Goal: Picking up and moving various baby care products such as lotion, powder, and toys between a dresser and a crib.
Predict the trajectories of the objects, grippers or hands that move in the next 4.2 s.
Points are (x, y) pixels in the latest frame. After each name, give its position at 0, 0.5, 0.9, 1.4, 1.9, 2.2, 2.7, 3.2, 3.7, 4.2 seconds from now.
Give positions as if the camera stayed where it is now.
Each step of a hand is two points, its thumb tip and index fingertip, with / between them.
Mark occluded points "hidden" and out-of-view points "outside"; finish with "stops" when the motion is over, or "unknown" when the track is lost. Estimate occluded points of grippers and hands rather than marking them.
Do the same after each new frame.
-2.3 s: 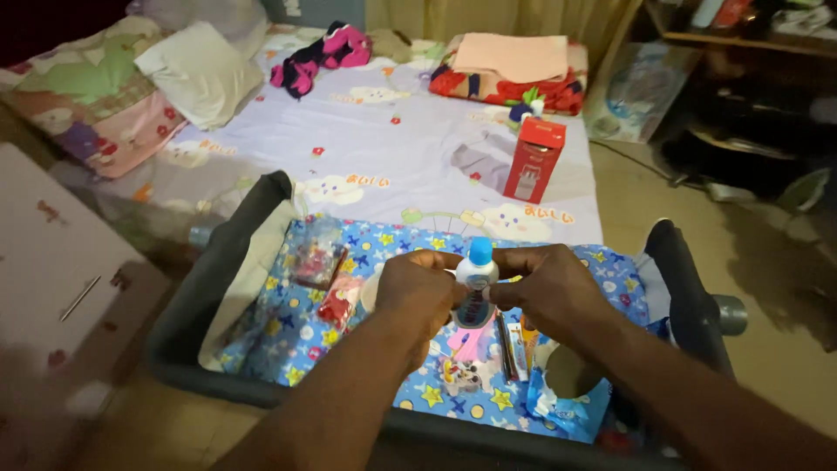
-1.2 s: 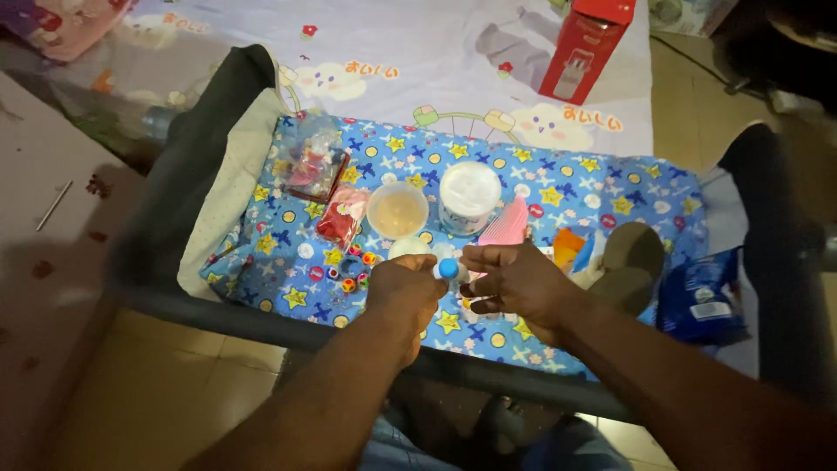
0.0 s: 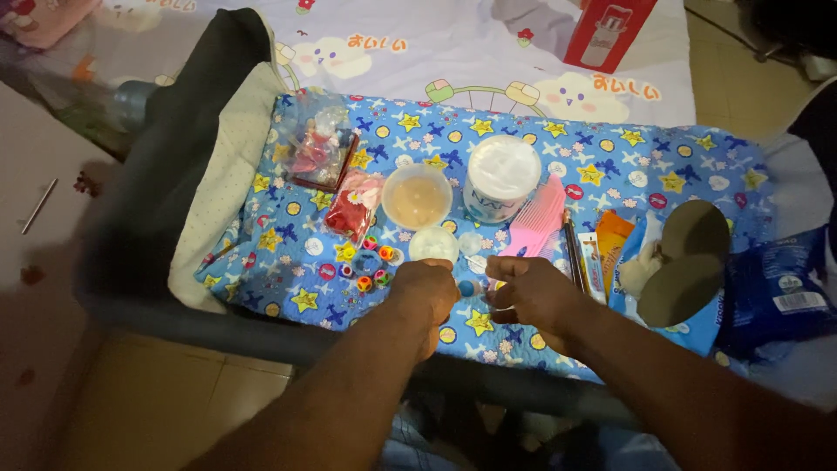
small white bottle with blue cap: (466, 293) (449, 332) (449, 332) (449, 332) (449, 332) (449, 332) (449, 332) hidden hidden hidden
left hand: (455, 290)/(456, 264) (449, 274)/(446, 256) (335, 227)/(423, 240) outside/(207, 200) unknown
right hand: (491, 296)/(485, 266) (487, 294)/(484, 260) (523, 256)/(497, 246) (613, 212)/(417, 189) unknown

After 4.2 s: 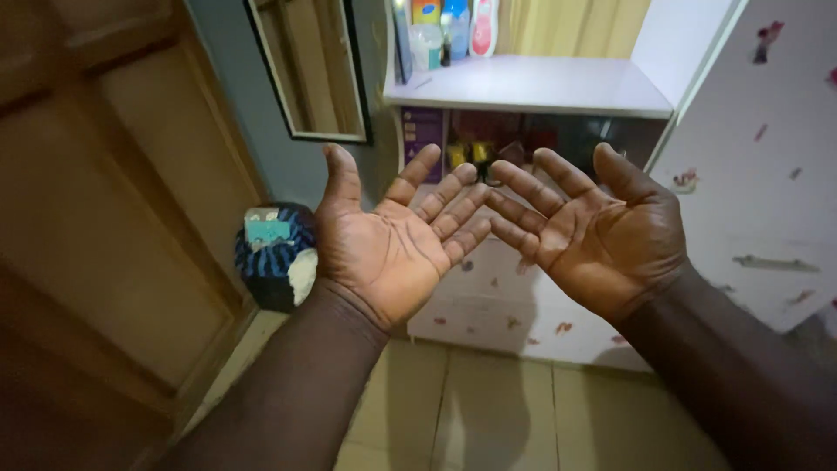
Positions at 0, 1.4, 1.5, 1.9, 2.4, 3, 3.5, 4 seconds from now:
left hand: (328, 149)/(441, 150) (384, 23)/(444, 44) (389, 20)/(443, 43) (450, 20)/(459, 39) (486, 18)/(473, 23) (473, 16)/(480, 39) (474, 10)/(476, 37) (480, 5)/(490, 34)
right hand: (598, 147)/(532, 147) (503, 19)/(496, 45) (497, 16)/(492, 43) (497, 23)/(502, 39) (502, 21)/(507, 25) (491, 41)/(498, 32) (491, 40)/(501, 31) (496, 48)/(509, 35)

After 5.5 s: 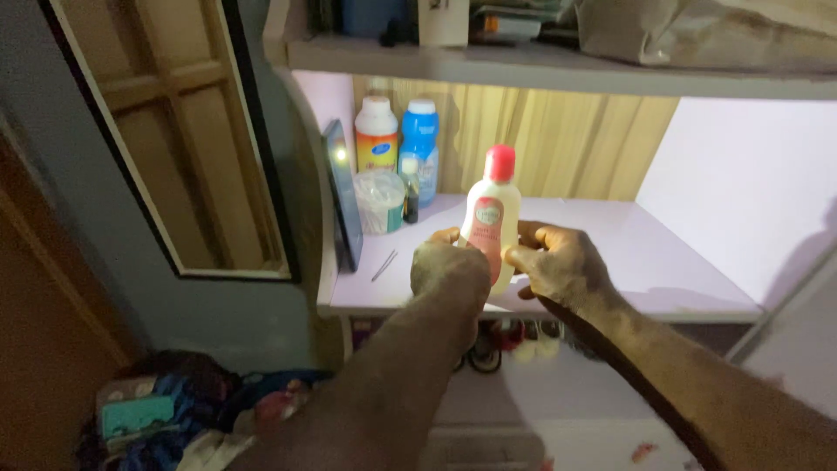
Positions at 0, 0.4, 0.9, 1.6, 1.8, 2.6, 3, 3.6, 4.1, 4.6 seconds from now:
white baby lotion bottle with pink cap: (490, 222) (499, 237) (587, 272) outside outside outside hidden hidden hidden hidden
left hand: (477, 256)/(466, 234) (479, 263)/(470, 258) (567, 318)/(570, 300) outside outside outside unknown
right hand: (510, 254)/(510, 241) (515, 276)/(505, 244) (629, 314)/(614, 283) outside outside unknown

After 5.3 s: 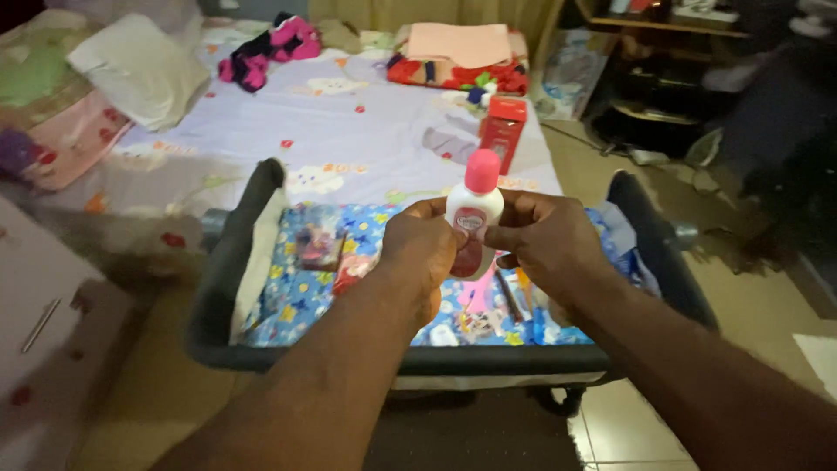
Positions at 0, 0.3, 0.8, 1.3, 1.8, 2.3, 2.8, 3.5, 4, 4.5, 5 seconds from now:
white baby lotion bottle with pink cap: (473, 217) (563, 214) (769, 234) outside outside outside outside (821, 53) (828, 40) (793, 30) outside
left hand: (464, 232)/(466, 207) (551, 234)/(539, 202) (751, 230)/(725, 215) (831, 223)/(804, 209) (835, 156)/(822, 139) (816, 113)/(800, 95) (836, 100)/(812, 82) (803, 84)/(776, 75) (805, 68)/(793, 60) (773, 59)/(752, 53) (760, 20)/(751, 11)
right hand: (482, 232)/(478, 216) (575, 234)/(564, 215) (786, 249)/(764, 221) outside outside outside/(824, 97) outside (829, 77)/(816, 60) (823, 72)/(817, 57) (799, 55)/(790, 40) (784, 14)/(775, 5)

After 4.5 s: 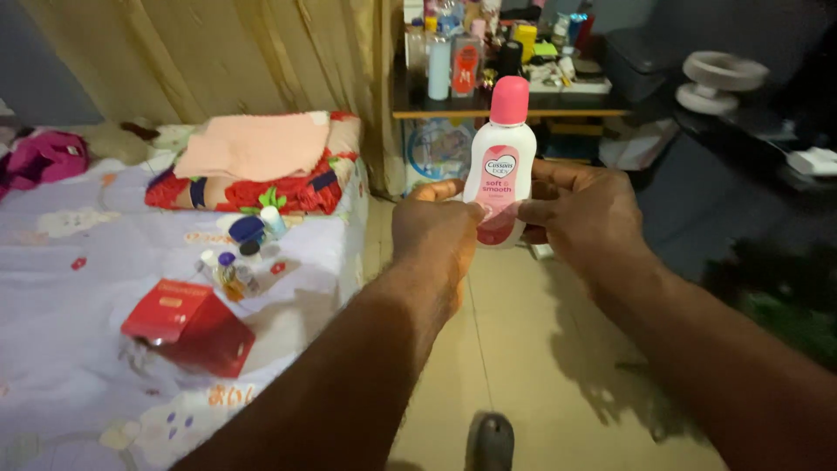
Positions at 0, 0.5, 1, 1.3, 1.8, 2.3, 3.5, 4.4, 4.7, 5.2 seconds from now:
white baby lotion bottle with pink cap: (500, 166) (495, 89) (503, 72) (521, 62) (545, 63) (542, 80) (513, 80) (506, 40) stops
left hand: (485, 210)/(468, 187) (480, 126)/(475, 105) (490, 99)/(492, 84) (504, 83)/(497, 72) (538, 71)/(536, 69) (532, 94)/(535, 94) (524, 85)/(526, 82) outside outside outside
right hand: (516, 205)/(508, 172) (507, 118)/(501, 98) (514, 95)/(509, 77) (529, 71)/(525, 64) (549, 68)/(547, 69) (550, 74)/(552, 81) (525, 87)/(521, 79) outside outside outside

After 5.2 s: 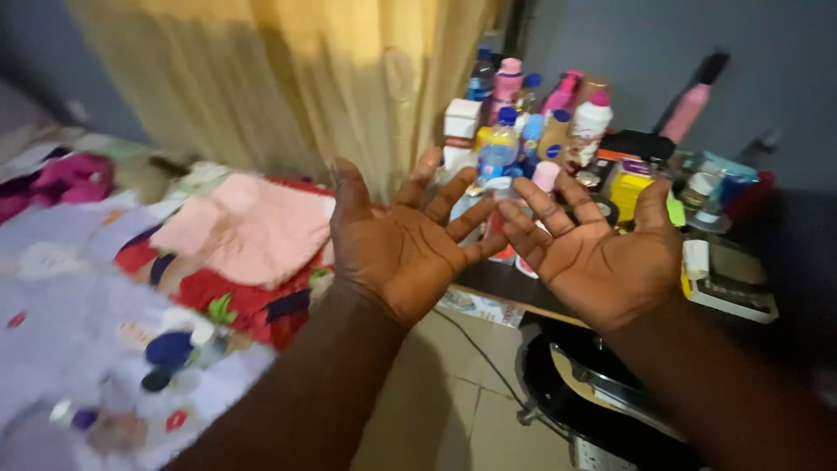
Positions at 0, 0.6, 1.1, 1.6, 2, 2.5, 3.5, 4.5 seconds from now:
left hand: (329, 164)/(444, 153) (451, 186)/(421, 164) (440, 222)/(319, 180) (317, 299)/(202, 253) unknown
right hand: (672, 176)/(551, 175) (495, 151)/(467, 156) (432, 225)/(445, 130) (402, 279)/(391, 146) (404, 149)/(255, 201) (40, 281)/outside unknown

